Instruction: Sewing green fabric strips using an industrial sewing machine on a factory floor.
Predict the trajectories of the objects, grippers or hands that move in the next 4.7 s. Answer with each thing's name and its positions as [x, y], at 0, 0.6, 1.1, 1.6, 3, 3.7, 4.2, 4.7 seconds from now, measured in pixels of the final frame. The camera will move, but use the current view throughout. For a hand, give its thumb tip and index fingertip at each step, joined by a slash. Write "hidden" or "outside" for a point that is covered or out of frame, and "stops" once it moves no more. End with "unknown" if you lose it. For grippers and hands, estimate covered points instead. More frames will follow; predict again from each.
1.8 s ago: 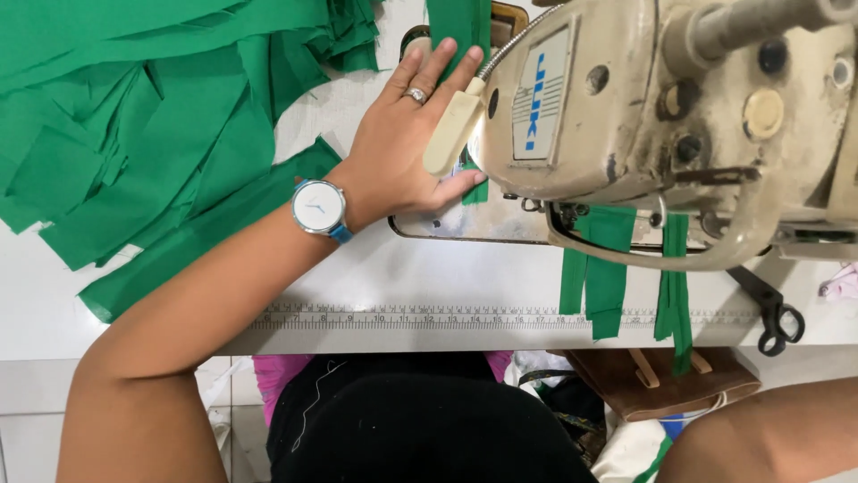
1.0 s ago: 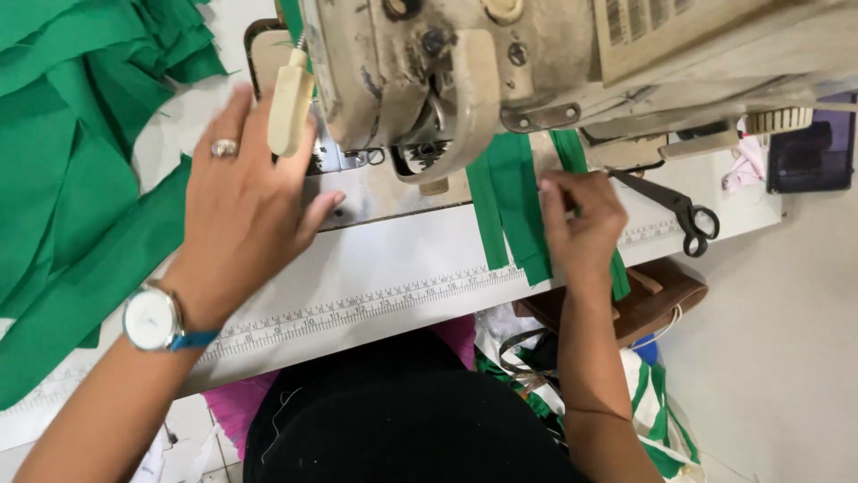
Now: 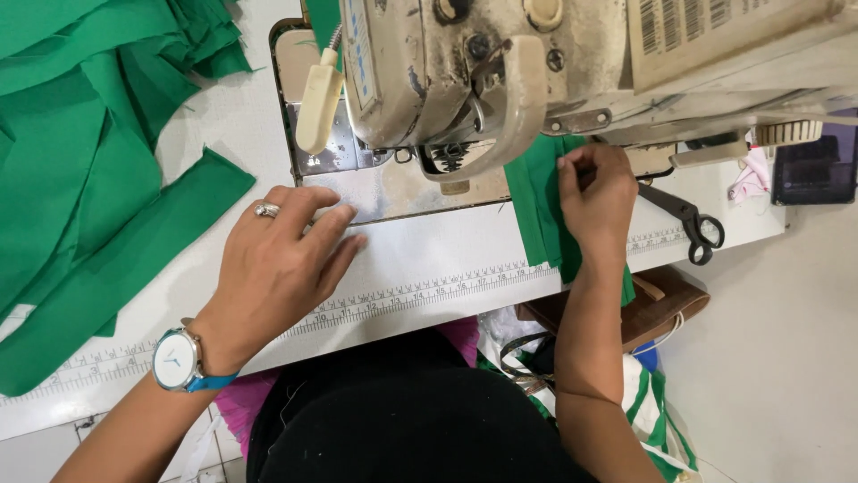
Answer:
green zipper tape: hidden hidden hidden hidden [614, 212] [393, 267] [394, 255] [390, 254]
green fabric strip: [564, 168] [586, 178] [586, 181] [592, 156] [600, 187] stops
left hand: [363, 230]/[345, 213] [360, 245]/[341, 224] [355, 249]/[340, 228] [352, 257]/[336, 236] [410, 280]/[398, 263] [377, 249]/[380, 245] [399, 265]/[383, 242] [396, 249]/[380, 219]
right hand: [567, 161]/[567, 162] [591, 162]/[596, 153] [599, 176]/[596, 171] [607, 165]/[615, 175] [613, 200]/[623, 205] [433, 357]/[435, 352] [388, 168]/[374, 142] [377, 180]/[375, 130]

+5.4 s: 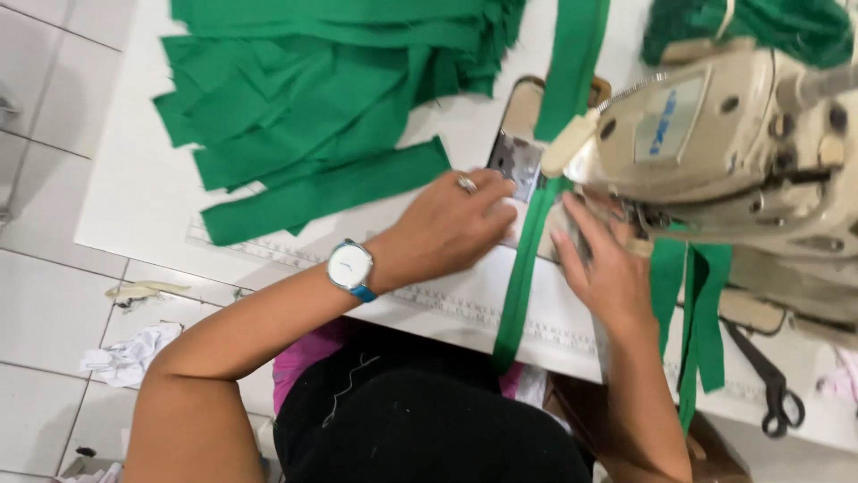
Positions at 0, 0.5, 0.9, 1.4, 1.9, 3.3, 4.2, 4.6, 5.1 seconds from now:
green fabric strip: hidden outside [384, 3] [526, 301] [510, 309] [500, 252] [520, 265] [514, 269] [505, 267]
left hand: [511, 227]/[502, 220] outside outside [527, 311]/[491, 301] [496, 286]/[518, 282] [503, 191]/[508, 188] [547, 196]/[548, 170] [536, 212]/[528, 200] [538, 206]/[535, 190]
right hand: [555, 231]/[565, 186] [578, 445]/[602, 413] outside/[640, 473] [546, 408]/[584, 296] [557, 314]/[544, 291] [517, 280]/[511, 272] [521, 278]/[517, 265] [518, 279]/[516, 265] [528, 277]/[523, 263]

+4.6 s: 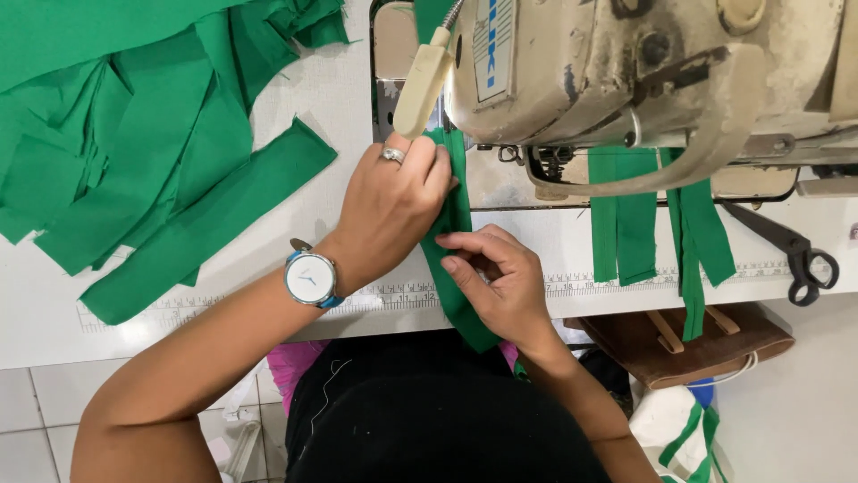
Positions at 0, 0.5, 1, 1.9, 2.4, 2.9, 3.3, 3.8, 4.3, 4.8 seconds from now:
green zipper tape: [464, 221] [464, 221] [471, 239] [469, 239] [473, 247] [472, 240] [472, 234] [478, 228] [456, 231] [455, 215]
green fabric strip: [442, 241] [431, 244] [440, 247] [438, 244] [447, 247] [461, 256] [454, 265] [435, 280] [421, 235] [425, 214]
left hand: [452, 164]/[438, 153] [452, 156]/[440, 139] [453, 160]/[445, 141] [444, 138]/[430, 161] [452, 143]/[452, 144] [453, 193]/[475, 171] [449, 195]/[460, 199] [446, 194]/[449, 178] [460, 193]/[463, 178] [459, 197]/[451, 183]
right hand: [447, 255]/[442, 238] [454, 251]/[448, 234] [484, 173]/[461, 143] [815, 167]/[804, 175] [795, 182]/[798, 171] [455, 289]/[477, 265] [464, 280]/[479, 273] [462, 294]/[457, 282] [436, 275]/[449, 237] [434, 275]/[449, 251]

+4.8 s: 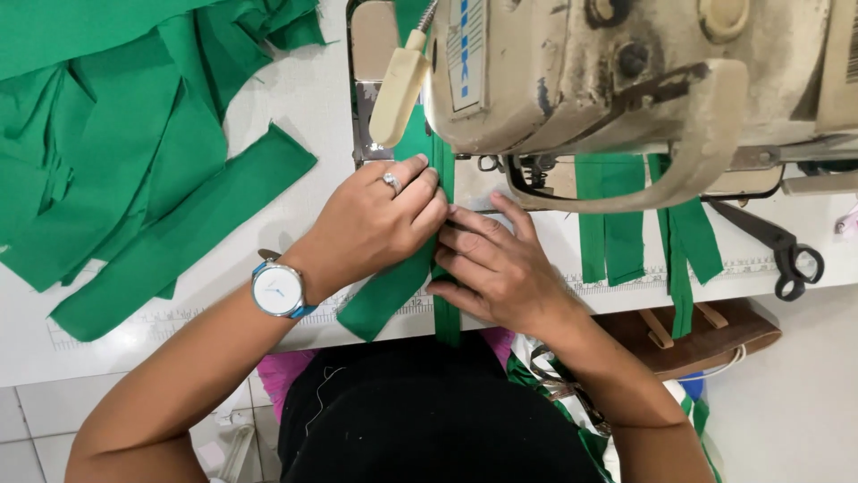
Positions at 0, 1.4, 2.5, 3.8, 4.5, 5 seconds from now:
green zipper tape: [444, 221] [448, 184] [443, 163] [444, 151] [440, 139] [442, 140]
green fabric strip: [413, 221] [415, 165] [412, 142] [412, 133] [400, 55] [401, 50]
left hand: [448, 204]/[439, 189] [443, 184]/[437, 176] [442, 200]/[434, 189] [442, 213]/[435, 212] [423, 168]/[430, 171] [429, 172]/[432, 172]
right hand: [424, 283]/[438, 258] [432, 262]/[444, 242] [432, 281]/[451, 266] [432, 285]/[441, 267] [431, 247]/[433, 228] [433, 255]/[436, 240]

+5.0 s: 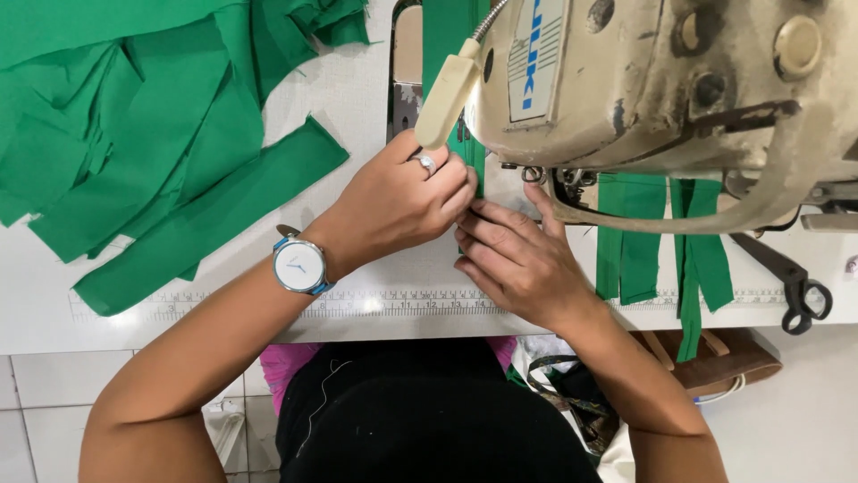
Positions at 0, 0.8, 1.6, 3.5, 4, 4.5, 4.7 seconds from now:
green zipper tape: [473, 145] [474, 143] [476, 133] outside outside outside hidden
green fabric strip: [444, 54] [450, 33] [448, 13] outside outside outside [455, 0]
left hand: [458, 175]/[461, 175] [463, 192]/[469, 164] [450, 174]/[453, 140] [474, 161]/[462, 58] [473, 153]/[458, 43] [496, 136]/outside [480, 178]/[458, 26]
right hand: [454, 257]/[459, 243] [457, 255]/[460, 234] [467, 230]/[462, 196] unknown

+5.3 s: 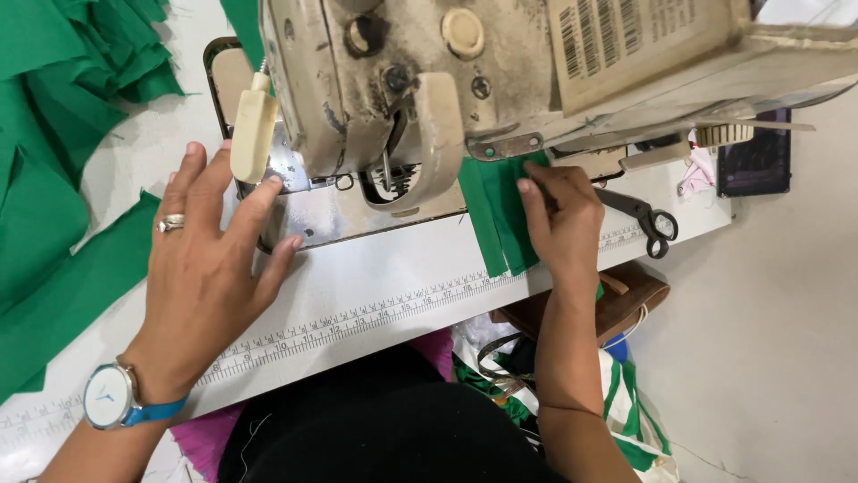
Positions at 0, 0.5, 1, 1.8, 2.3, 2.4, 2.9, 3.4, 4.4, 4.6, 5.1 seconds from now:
green fabric strip: [536, 174] [549, 200] [510, 218] [510, 218] [523, 207] [517, 209] [510, 228] [492, 215] stops
green zipper tape: hidden [561, 164] [344, 247] [349, 269] [335, 273] [335, 273] [335, 273] [335, 273] [335, 273] [335, 273] [340, 277]
green fabric strip: [67, 302] [67, 302] [67, 302] [67, 302] [141, 264] [177, 276] [484, 248] [438, 231] stops
green fabric strip: hidden hidden hidden hidden hidden hidden hidden hidden outside outside [248, 461]
left hand: [294, 237]/[274, 187] [269, 243]/[248, 212] [333, 279]/[354, 262] [336, 258]/[341, 246] [139, 289]/[129, 268] [160, 299]/[158, 287] [493, 226]/[475, 229] [389, 288]/[389, 280] outside outside [247, 444]/[245, 435]
right hand: [542, 175]/[538, 162] [577, 172]/[574, 170] [353, 326]/[360, 322] [343, 202]/[349, 164] [508, 225]/[515, 195] [495, 227]/[505, 194] [509, 200]/[506, 174] [535, 238]/[532, 220] [327, 336]/[318, 320] [320, 357]/[310, 336] [379, 369]/[345, 358]

